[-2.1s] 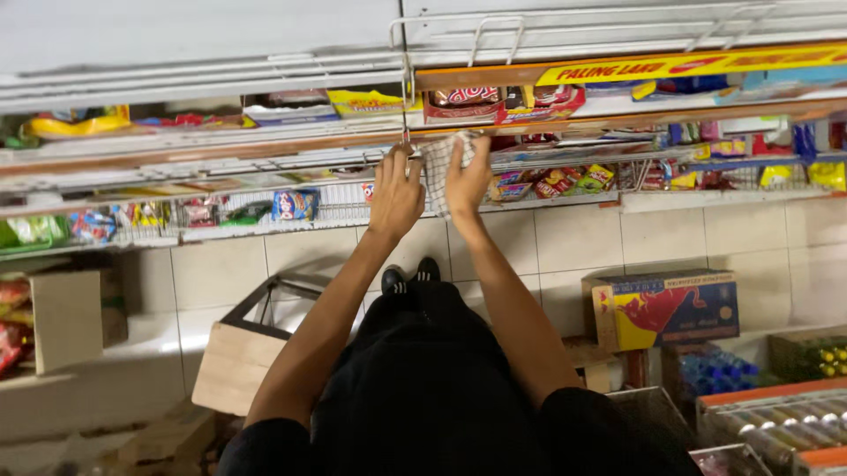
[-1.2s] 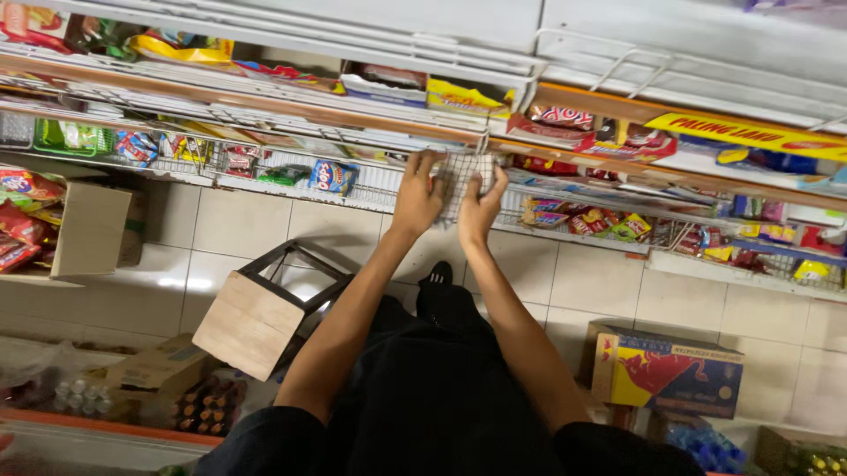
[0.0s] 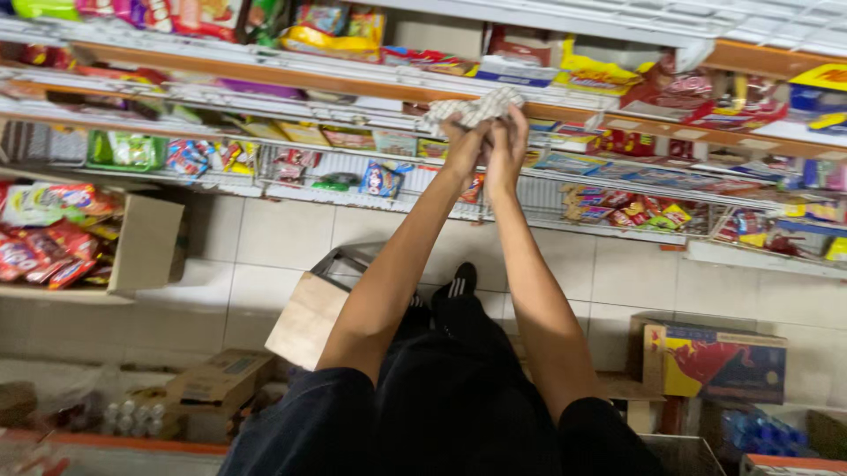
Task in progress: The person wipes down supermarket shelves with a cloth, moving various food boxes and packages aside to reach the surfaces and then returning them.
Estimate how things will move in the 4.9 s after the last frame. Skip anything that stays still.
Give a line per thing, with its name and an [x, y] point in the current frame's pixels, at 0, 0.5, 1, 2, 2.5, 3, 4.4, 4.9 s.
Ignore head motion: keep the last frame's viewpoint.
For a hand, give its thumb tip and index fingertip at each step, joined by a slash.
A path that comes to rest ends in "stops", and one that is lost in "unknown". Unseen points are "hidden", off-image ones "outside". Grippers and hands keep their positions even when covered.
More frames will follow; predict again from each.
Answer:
white checkered cloth: [471, 111] [459, 118] [456, 120] [348, 109] [206, 104] [93, 83] [155, 106] [160, 96]
left hand: [487, 124]/[463, 115] [473, 118]/[439, 116] [480, 119]/[447, 119] [361, 108]/[335, 114] [230, 104]/[205, 112] [124, 89]/[103, 89] [175, 116]/[145, 103] [185, 108]/[154, 93]
right hand: [497, 126]/[510, 107] [576, 154]/[585, 145] [603, 149]/[609, 144] [509, 161]/[507, 157] [375, 162]/[371, 163] [297, 168]/[293, 170] [235, 153]/[232, 152] [254, 138]/[252, 139]

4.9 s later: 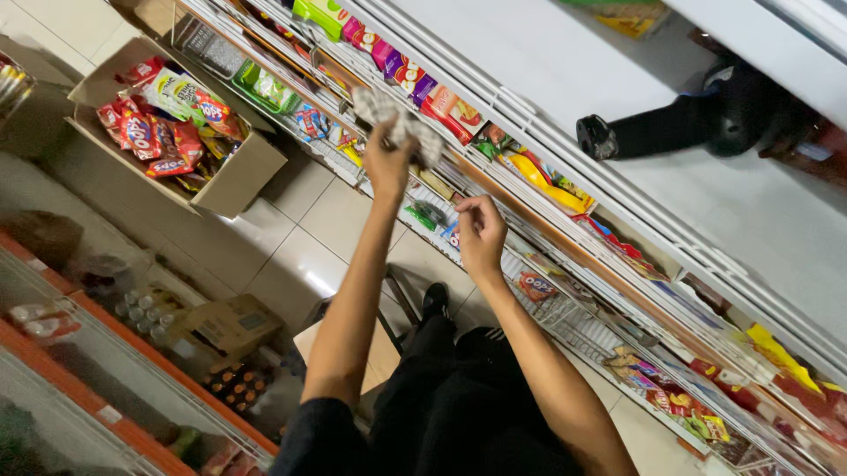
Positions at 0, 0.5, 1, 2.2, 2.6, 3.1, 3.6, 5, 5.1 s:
white checkered cloth: [397, 123] [373, 117] [446, 170] [471, 206] [575, 280] [589, 281] [615, 383] outside outside
left hand: [410, 143]/[393, 117] [390, 134]/[373, 113] [461, 186]/[446, 170] [482, 218]/[465, 206] [589, 288]/[566, 276] [609, 295]/[587, 277] [594, 382]/[592, 360] outside outside
right hand: [463, 211]/[462, 213] [461, 216]/[461, 218] [497, 235]/[493, 237] [530, 331]/[527, 326] [574, 365]/[570, 360] [617, 440]/[612, 436] [622, 420]/[638, 405] outside/[683, 471] outside/[680, 472]

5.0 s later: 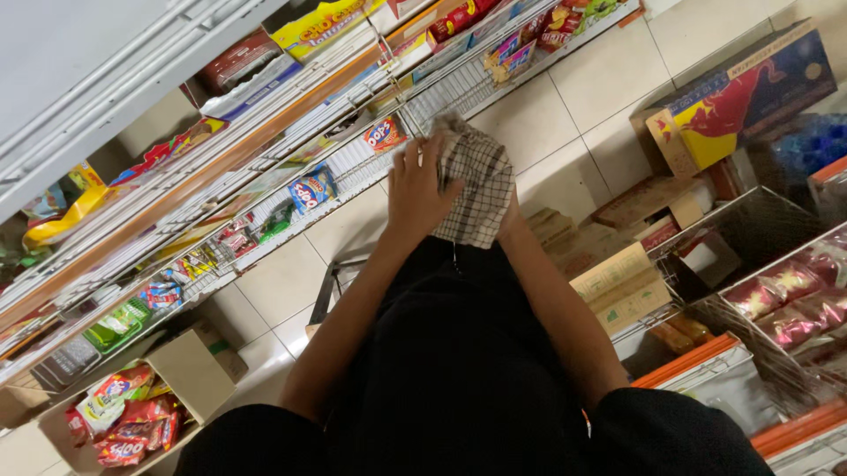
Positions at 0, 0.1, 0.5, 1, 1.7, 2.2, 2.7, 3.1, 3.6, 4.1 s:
white checkered cloth: [472, 185] [468, 191] [459, 198] [458, 190] [489, 159] [463, 169] [467, 158] [444, 97] [460, 60] [511, 21]
left hand: [455, 182]/[439, 147] [461, 182]/[440, 144] [439, 183]/[427, 165] [419, 163]/[410, 155] [426, 160]/[425, 135] [470, 187]/[464, 163] [449, 164]/[437, 126] [405, 138]/[401, 119] [414, 121]/[405, 97] [466, 73]/[468, 49]
right hand: [496, 156]/[457, 147] [505, 154]/[459, 149] [483, 191]/[472, 183] [493, 196]/[491, 170] [551, 149]/[544, 137] [485, 161]/[468, 164] [472, 146]/[464, 140] [459, 67]/[450, 64] [462, 47]/[470, 32] [505, 21]/outside

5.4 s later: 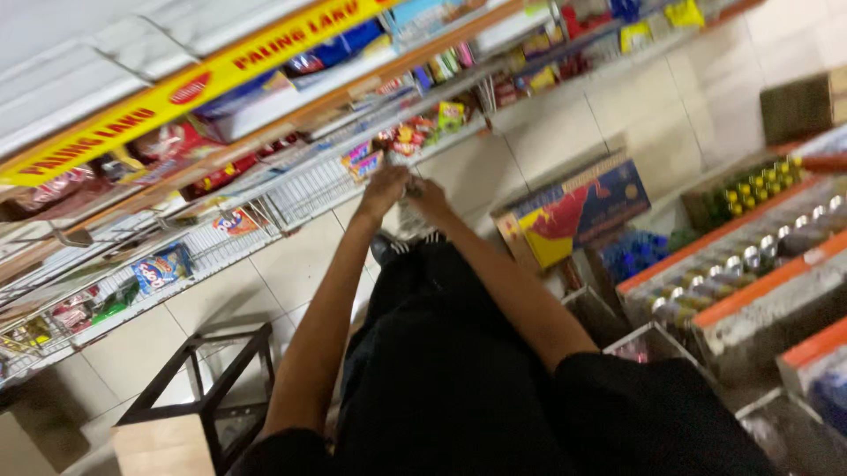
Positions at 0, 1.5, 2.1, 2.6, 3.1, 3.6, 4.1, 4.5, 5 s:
white checkered cloth: [412, 205] [571, 44] [566, 39] [599, 8] outside [464, 46] outside outside outside
left hand: [413, 166]/[410, 166] [483, 100]/[478, 96] [481, 99]/[483, 96] [527, 45]/outside [493, 68]/[491, 9] [469, 61]/[455, 17] [411, 124]/[402, 96] [567, 43]/[575, 6] outside
right hand: [402, 195]/[404, 178] [566, 19]/[560, 7] [565, 16]/[567, 4] outside outside [469, 34]/[496, 13] outside outside outside

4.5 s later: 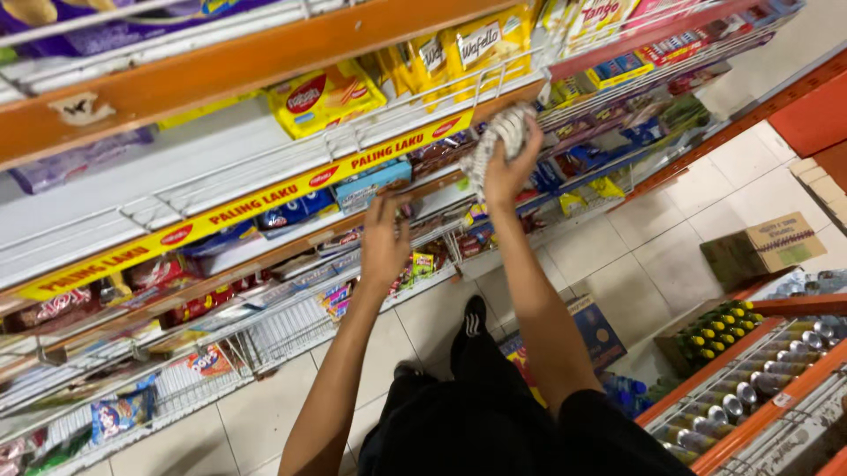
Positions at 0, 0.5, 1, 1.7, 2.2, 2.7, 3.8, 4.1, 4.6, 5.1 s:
white checkered cloth: [500, 143] [675, 49] outside outside outside outside outside outside outside outside
left hand: [403, 225]/[404, 201] [520, 121]/[532, 92] [708, 22]/outside outside outside outside outside outside outside outside
right hand: [494, 147]/[519, 124] [651, 61]/[721, 18] outside [654, 19]/outside outside outside outside outside outside outside

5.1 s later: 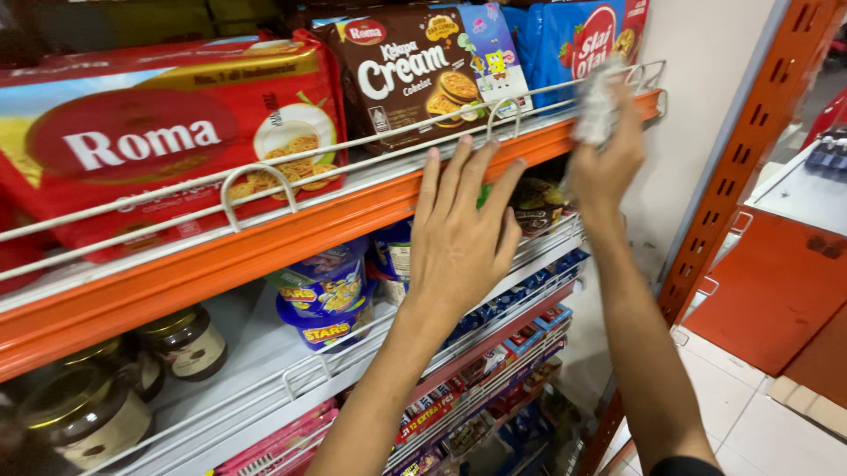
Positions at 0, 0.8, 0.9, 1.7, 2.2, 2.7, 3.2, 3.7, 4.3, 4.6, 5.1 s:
white checkered cloth: [597, 108] [513, 118] [506, 122] outside outside outside outside outside [319, 470] outside [370, 475]
left hand: [508, 211]/[511, 161] [411, 271]/[408, 203] [314, 301]/[296, 235] outside unknown
right hand: [598, 122]/[613, 85] [501, 141]/[518, 96] [494, 134]/[510, 94] outside outside outside outside outside [307, 472]/[337, 449] outside outside/[388, 456]

